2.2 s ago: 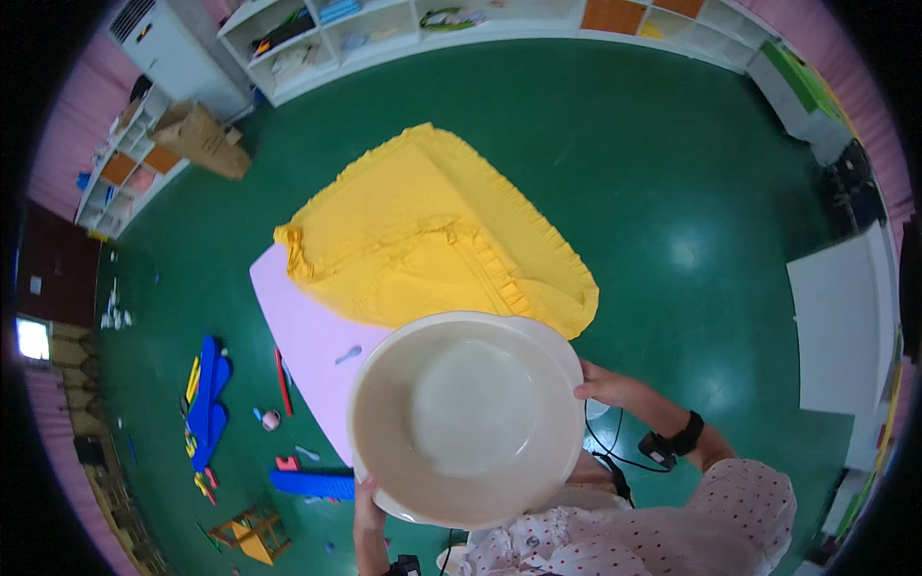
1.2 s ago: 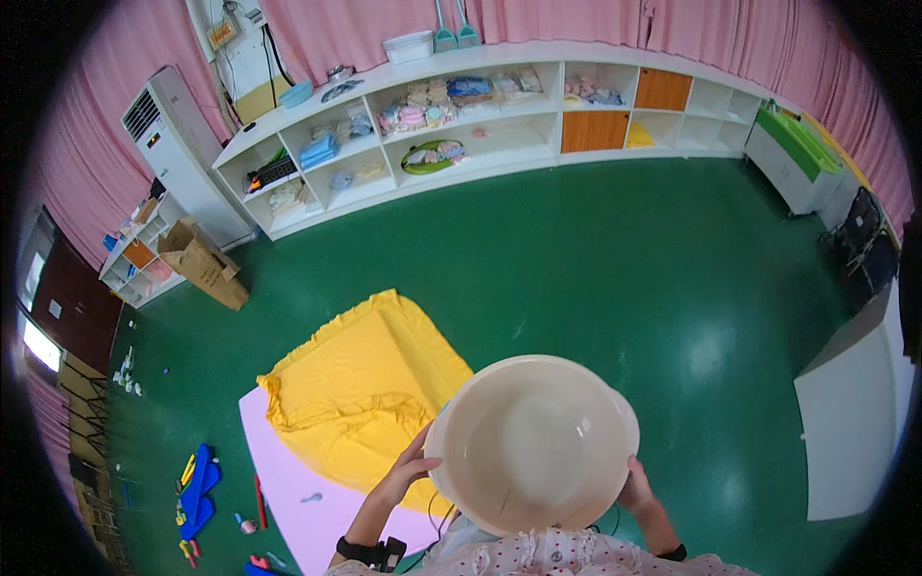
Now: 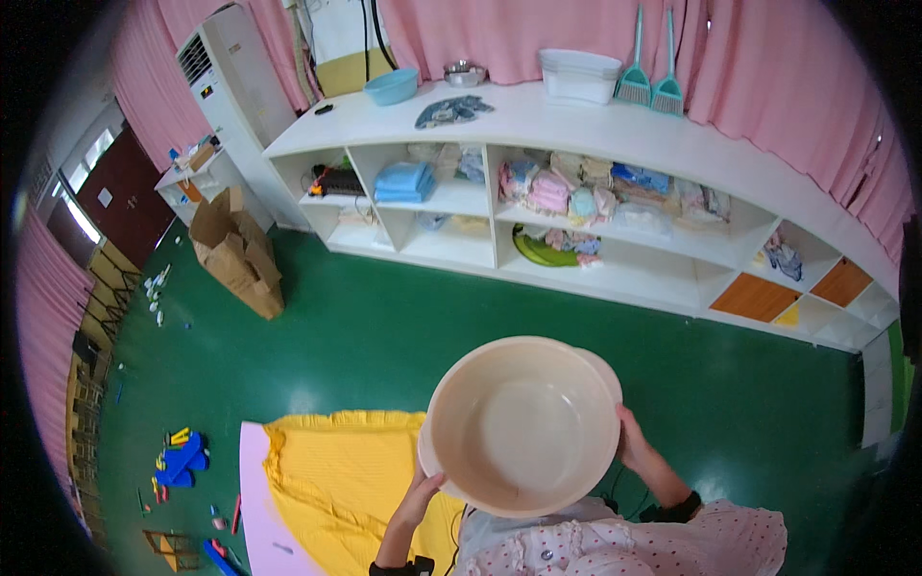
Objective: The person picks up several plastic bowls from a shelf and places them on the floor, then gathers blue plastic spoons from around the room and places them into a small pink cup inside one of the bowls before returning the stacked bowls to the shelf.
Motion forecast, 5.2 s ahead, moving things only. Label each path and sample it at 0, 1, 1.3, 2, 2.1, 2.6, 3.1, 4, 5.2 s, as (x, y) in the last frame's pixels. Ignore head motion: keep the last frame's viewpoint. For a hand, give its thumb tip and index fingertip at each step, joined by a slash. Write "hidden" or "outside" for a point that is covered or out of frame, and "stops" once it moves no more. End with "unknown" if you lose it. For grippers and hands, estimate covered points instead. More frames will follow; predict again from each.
stack of round beige and blue basins: (521, 426) (487, 76) (487, 69) (489, 46) (493, 44) (510, 49) (508, 51) (509, 52) hidden
left hand: (435, 478)/(424, 448) (452, 103)/(454, 106) (458, 82)/(465, 94) (472, 81)/(467, 65) (474, 75)/(467, 60) (488, 74)/(484, 62) (485, 67)/(482, 62) (474, 126)/(490, 127) (595, 444)/(621, 458)
right hand: (613, 408)/(586, 410) (549, 105)/(560, 105) (544, 83)/(552, 88) (508, 85)/(523, 65) (508, 82)/(521, 65) (526, 79)/(531, 68) (521, 76)/(527, 64) (491, 184)/(500, 192) (423, 517)/(424, 526)

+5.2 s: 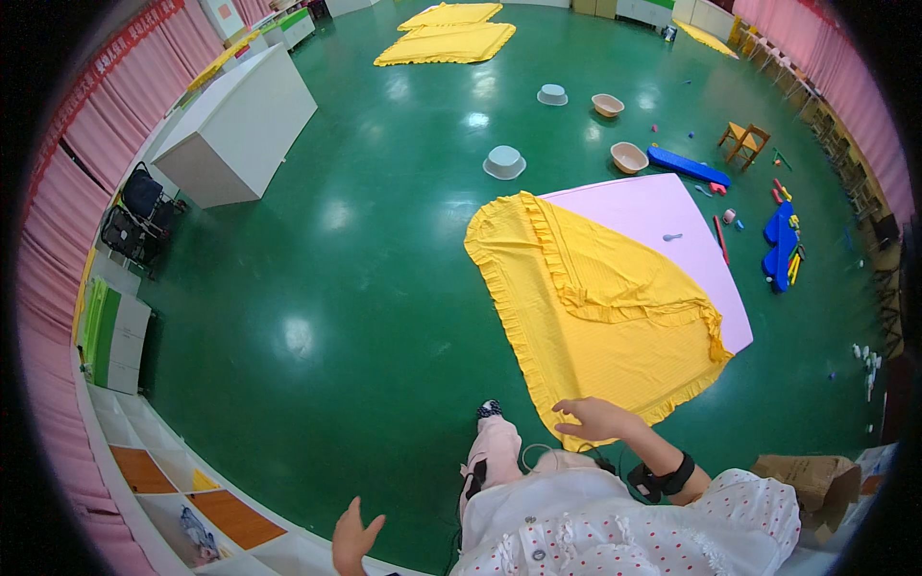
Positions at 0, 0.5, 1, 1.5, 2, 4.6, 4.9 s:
light blue square basin: (504, 161) (504, 161) (504, 161) (504, 161) (504, 161) (596, 138) (609, 116)
left hand: (389, 515)/(362, 493) (384, 309)/(391, 280) (362, 160)/(372, 145) (440, 83)/(450, 82) (436, 57)/(441, 56) (593, 121)/(590, 121) (597, 105)/(601, 103)
right hand: (555, 430)/(553, 410) (546, 263)/(558, 261) (505, 146)/(516, 147) (488, 113)/(501, 119) (502, 71)/(511, 78) (603, 125)/(613, 133) (618, 112)/(625, 117)

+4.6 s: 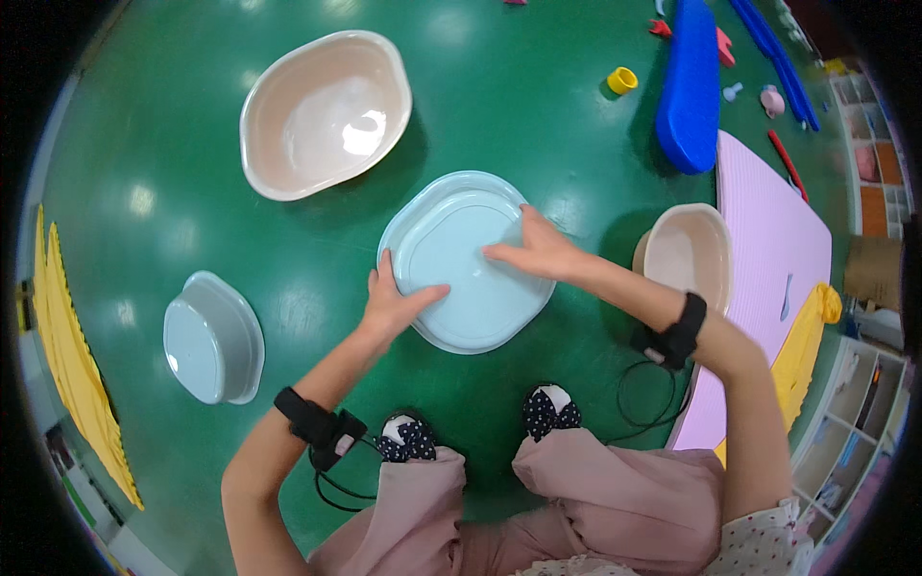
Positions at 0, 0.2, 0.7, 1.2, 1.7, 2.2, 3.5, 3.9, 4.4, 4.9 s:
light blue square basin: (467, 262) (479, 208) (286, 113) (366, 139) (443, 221) (443, 221) hidden hidden hidden hidden
light blue square basin: (213, 338) (213, 338) (213, 338) (213, 338) (190, 359) (355, 301) (481, 205) (474, 216) (455, 273) hidden
beige square basin: (686, 259) (686, 259) (686, 259) (686, 259) (686, 259) (686, 259) (684, 283) (672, 278) (642, 220) (454, 261)
left hand: (441, 290)/(385, 252) (442, 313)/(379, 221) (221, 205)/(190, 196) (353, 216)/(327, 208) (215, 354)/(163, 334) (285, 344)/(241, 325) (367, 275)/(354, 259) (384, 234)/(372, 221) (329, 237)/(339, 236) (366, 278)/(361, 267)
right hand: (494, 259)/(522, 213) (579, 193)/(588, 157) (430, 118)/(452, 34) (496, 180)/(505, 126) (518, 268)/(509, 217) (444, 375)/(432, 331) (711, 216)/(717, 198) (700, 309)/(716, 298) (690, 265)/(691, 241) (531, 302)/(538, 271)

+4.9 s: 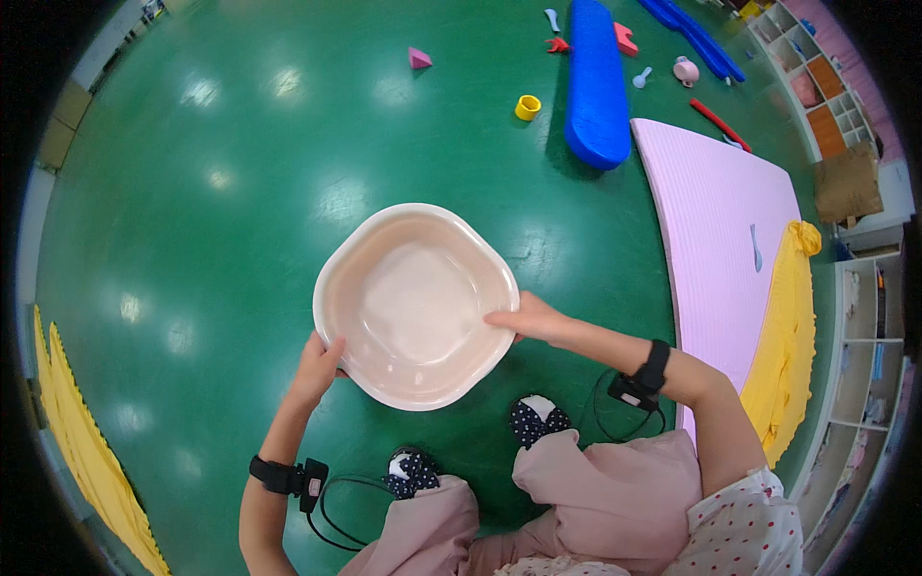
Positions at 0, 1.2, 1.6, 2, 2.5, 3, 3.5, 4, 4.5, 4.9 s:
beige square basin: (416, 305) (388, 274) (374, 135) stops
pink two-handled cup: (686, 71) (686, 71) (686, 71) (686, 71) (686, 71) (686, 71) (686, 71) (686, 71) (681, 71) (650, 80)
blue plastic spoon: (552, 20) (552, 20) (552, 20) (552, 20) (552, 20) (536, 24) (542, 4) (606, 49) (611, 49) (613, 52)
blue plastic spoon: (641, 78) (641, 78) (641, 78) (641, 78) (641, 78) (641, 78) (641, 78) (620, 50) (654, 84) (654, 84)
left hand: (343, 333)/(339, 327) (315, 278)/(309, 264) (339, 256)/(363, 212) (313, 216)/(315, 188) (532, 75)/(533, 64) (527, 37)/(533, 27) (536, 22)/(534, 13) (603, 46)/(608, 59) (607, 48)/(621, 59) (607, 45)/(620, 59)
right hand: (483, 320)/(488, 294) (463, 242)/(467, 233) (577, 228)/(567, 191) (709, 320)/(721, 306) (693, 228)/(701, 213) (687, 240)/(696, 225) (665, 124)/(670, 124) (612, 62)/(617, 61) (676, 77)/(691, 67) (642, 97)/(646, 95)

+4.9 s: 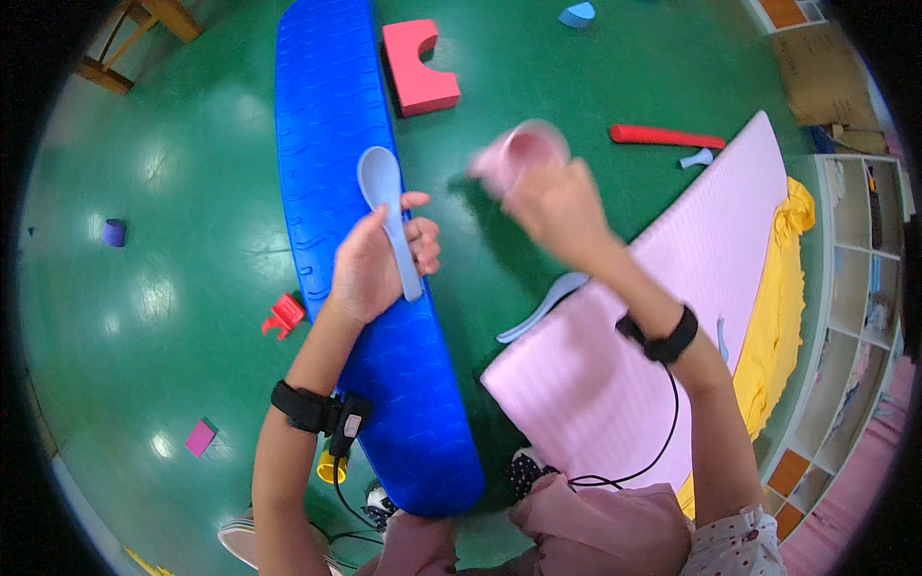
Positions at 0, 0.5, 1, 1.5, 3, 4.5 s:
pink two-handled cup: (519, 158) (504, 316) stops
blue plastic spoon: (389, 216) (403, 216) (387, 263) (428, 294) (521, 307) (521, 307)
blue plastic spoon: (542, 310) (547, 286) (607, 230) (511, 282) (476, 270) (493, 262)
blue plastic spoon: (722, 340) (722, 340) (722, 340) (726, 341) (503, 253) (499, 263)
left hand: (366, 192)/(421, 188) (424, 217)/(437, 202) (384, 252)/(415, 247) (439, 277)/(460, 275) (476, 277)/(476, 266) (476, 301)/(471, 251)
right hand: (507, 228)/(514, 219) (561, 287)/(554, 275) (549, 275)/(553, 259) (710, 316)/(722, 299) (528, 280)/(529, 242) (672, 173)/(680, 154)

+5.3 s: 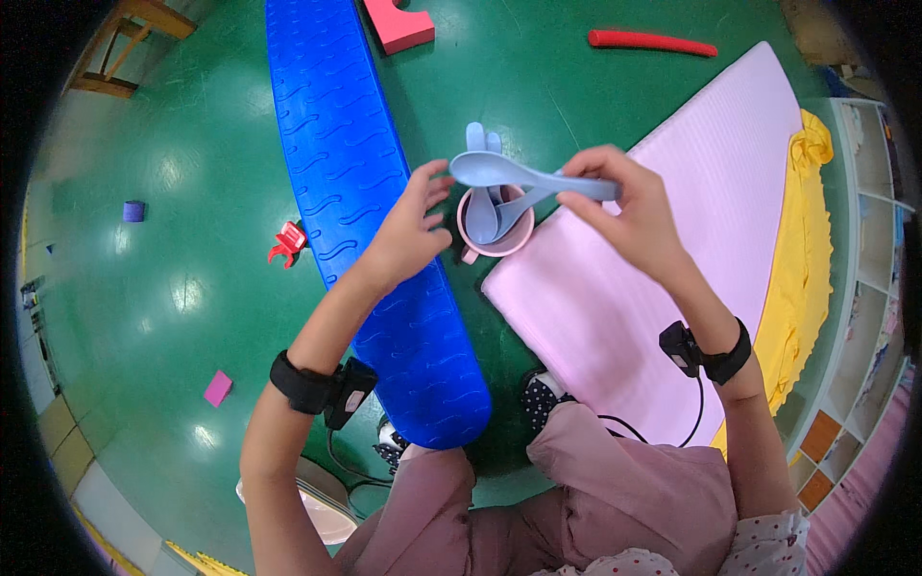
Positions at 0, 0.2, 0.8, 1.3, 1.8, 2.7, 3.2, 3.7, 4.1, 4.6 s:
pink two-handled cup: (496, 220) (496, 220) (496, 220) (496, 220) (496, 220) (496, 220) (496, 220) (496, 220) (493, 224) (545, 234)
blue plastic spoon: (530, 176) (535, 209) (528, 183) (474, 192) (476, 184) (523, 189) (469, 183) (493, 188) (506, 189) (559, 195)
left hand: (449, 243)/(449, 171) (467, 247)/(450, 177) (513, 213)/(492, 170) (495, 210)/(493, 186) (468, 204)/(465, 176) (492, 187)/(489, 169) (467, 178)/(453, 171) (500, 212)/(488, 206) (463, 231)/(438, 202) (450, 306)/(434, 264)
right hand: (567, 195)/(574, 178) (558, 203)/(565, 152) (517, 232)/(518, 163) (489, 210)/(497, 164) (507, 194)/(506, 170) (523, 147)/(513, 161) (510, 190)/(522, 189) (529, 204)/(536, 132) (475, 220)/(480, 182) (547, 220)/(552, 192)

